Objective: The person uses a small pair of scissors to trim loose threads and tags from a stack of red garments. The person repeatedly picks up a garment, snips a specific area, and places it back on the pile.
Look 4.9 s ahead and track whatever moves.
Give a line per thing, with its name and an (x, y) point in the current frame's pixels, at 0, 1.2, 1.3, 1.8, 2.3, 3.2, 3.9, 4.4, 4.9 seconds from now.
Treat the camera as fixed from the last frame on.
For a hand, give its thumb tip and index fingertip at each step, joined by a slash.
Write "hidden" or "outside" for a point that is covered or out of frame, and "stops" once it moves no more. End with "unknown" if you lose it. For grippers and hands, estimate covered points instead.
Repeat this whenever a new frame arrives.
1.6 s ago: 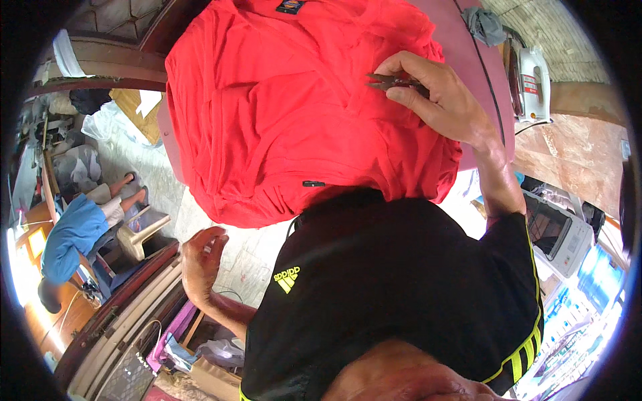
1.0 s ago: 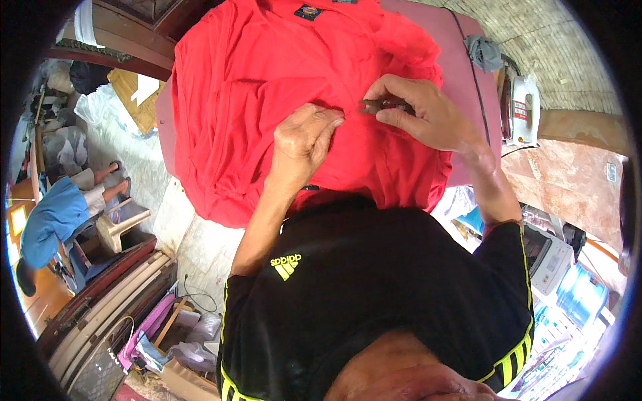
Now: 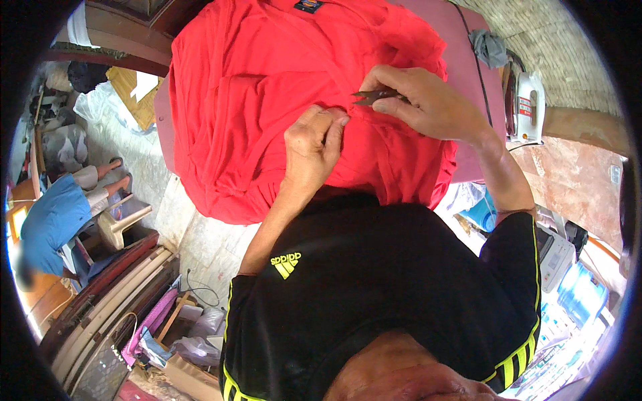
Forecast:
small dark thread snips: (380, 96) (409, 90) (411, 91) (390, 108) (393, 102) (406, 74) (400, 67) (375, 65) (370, 67)
red T-shirt: (343, 135) (358, 138) (358, 139) (343, 132) (340, 130) (350, 124) (347, 118) (336, 115) (336, 116)
left hand: (342, 120)/(340, 116) (369, 111)/(353, 99) (365, 109)/(353, 100) (331, 97)/(335, 98) (327, 93)/(332, 90) (349, 85)/(350, 62) (360, 69)/(362, 68) (348, 58)/(347, 64) (354, 58)/(354, 64)
right hand: (379, 105)/(370, 94) (399, 96)/(398, 75) (401, 97)/(401, 77) (391, 116)/(390, 101) (390, 113)/(389, 96) (386, 76)/(382, 78) (385, 69)/(381, 69) (384, 67)/(384, 66) (381, 68)/(382, 64)

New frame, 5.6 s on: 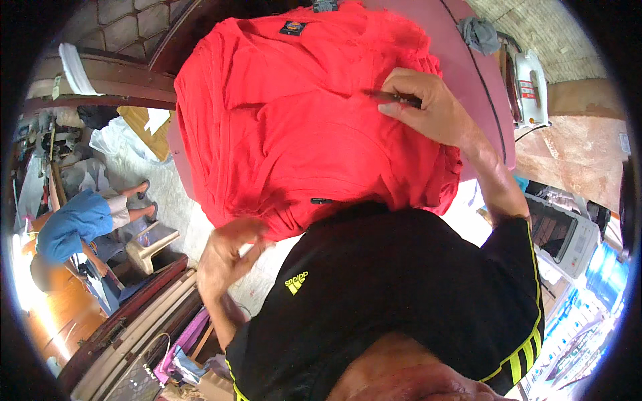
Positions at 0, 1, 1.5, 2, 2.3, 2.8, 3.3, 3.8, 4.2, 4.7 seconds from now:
small dark thread snips: (397, 98) (426, 121) (396, 65) (396, 113) (394, 98) (368, 98) (370, 101) (372, 108) (381, 119) (381, 104)
red T-shirt: (331, 140) (350, 142) (346, 133) (343, 138) (342, 139) (341, 138) (344, 139) (340, 140) (348, 139) (341, 137)
left hand: (269, 243)/(266, 236) (347, 119)/(347, 104) (329, 97)/(336, 86) (336, 107)/(338, 98) (346, 105)/(349, 100) (340, 100)/(340, 100) (341, 105)/(341, 105) (335, 108)/(334, 108) (351, 105)/(349, 102) (333, 95)/(334, 99)
right hand: (381, 111)/(388, 101) (405, 132)/(400, 114) (388, 80)/(384, 68) (402, 104)/(391, 95) (392, 107)/(385, 86) (381, 101)/(381, 92) (377, 105)/(382, 98) (382, 118)/(380, 105) (389, 128)/(389, 110) (387, 114)/(385, 97)

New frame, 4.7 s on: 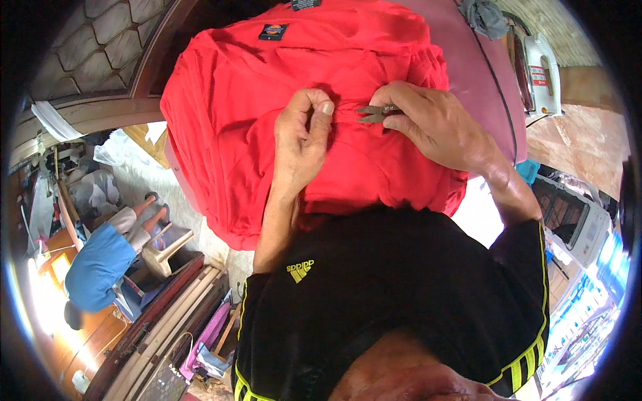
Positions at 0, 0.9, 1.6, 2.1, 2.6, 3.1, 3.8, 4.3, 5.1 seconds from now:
small dark thread snips: (379, 113) (395, 111) (403, 109) (373, 109) (370, 125) (391, 133) (392, 69) (421, 89) (420, 90)
red T-shirt: (339, 148) (340, 149) (348, 151) (342, 150) (338, 148) (337, 145) (338, 136) (339, 132) (345, 131)
left hand: (325, 105)/(327, 108) (328, 116)/(328, 118) (355, 119)/(358, 114) (343, 106)/(340, 108) (323, 110)/(323, 111) (306, 221)/(303, 218) (341, 93)/(327, 61) (329, 95)/(313, 58) (316, 99)/(305, 66)
right hand: (386, 124)/(383, 105) (377, 124)/(379, 109) (388, 122)/(387, 108) (386, 116)/(380, 103) (385, 136)/(382, 120) (403, 146)/(386, 124) (366, 84)/(378, 59) (391, 100)/(398, 83) (381, 102)/(376, 59)

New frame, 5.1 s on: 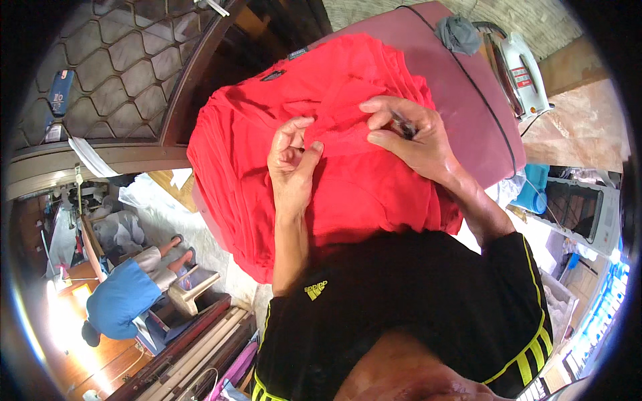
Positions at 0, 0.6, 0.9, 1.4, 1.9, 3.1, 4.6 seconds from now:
small dark thread snips: (402, 122) (352, 128) (392, 98) (387, 123) (406, 108) (388, 119) (395, 106)
left hand: (320, 143)/(306, 117) (327, 153)/(308, 115) (323, 154)/(298, 116) (320, 147)/(300, 118) (324, 144)/(320, 122) (341, 130)/(345, 129) (312, 160)/(313, 163)
right hand: (371, 139)/(362, 103) (340, 137)/(329, 119) (364, 112)/(367, 106) (362, 143)/(355, 124) (376, 129)/(371, 110) (368, 136)/(362, 105) (394, 112)/(384, 104)

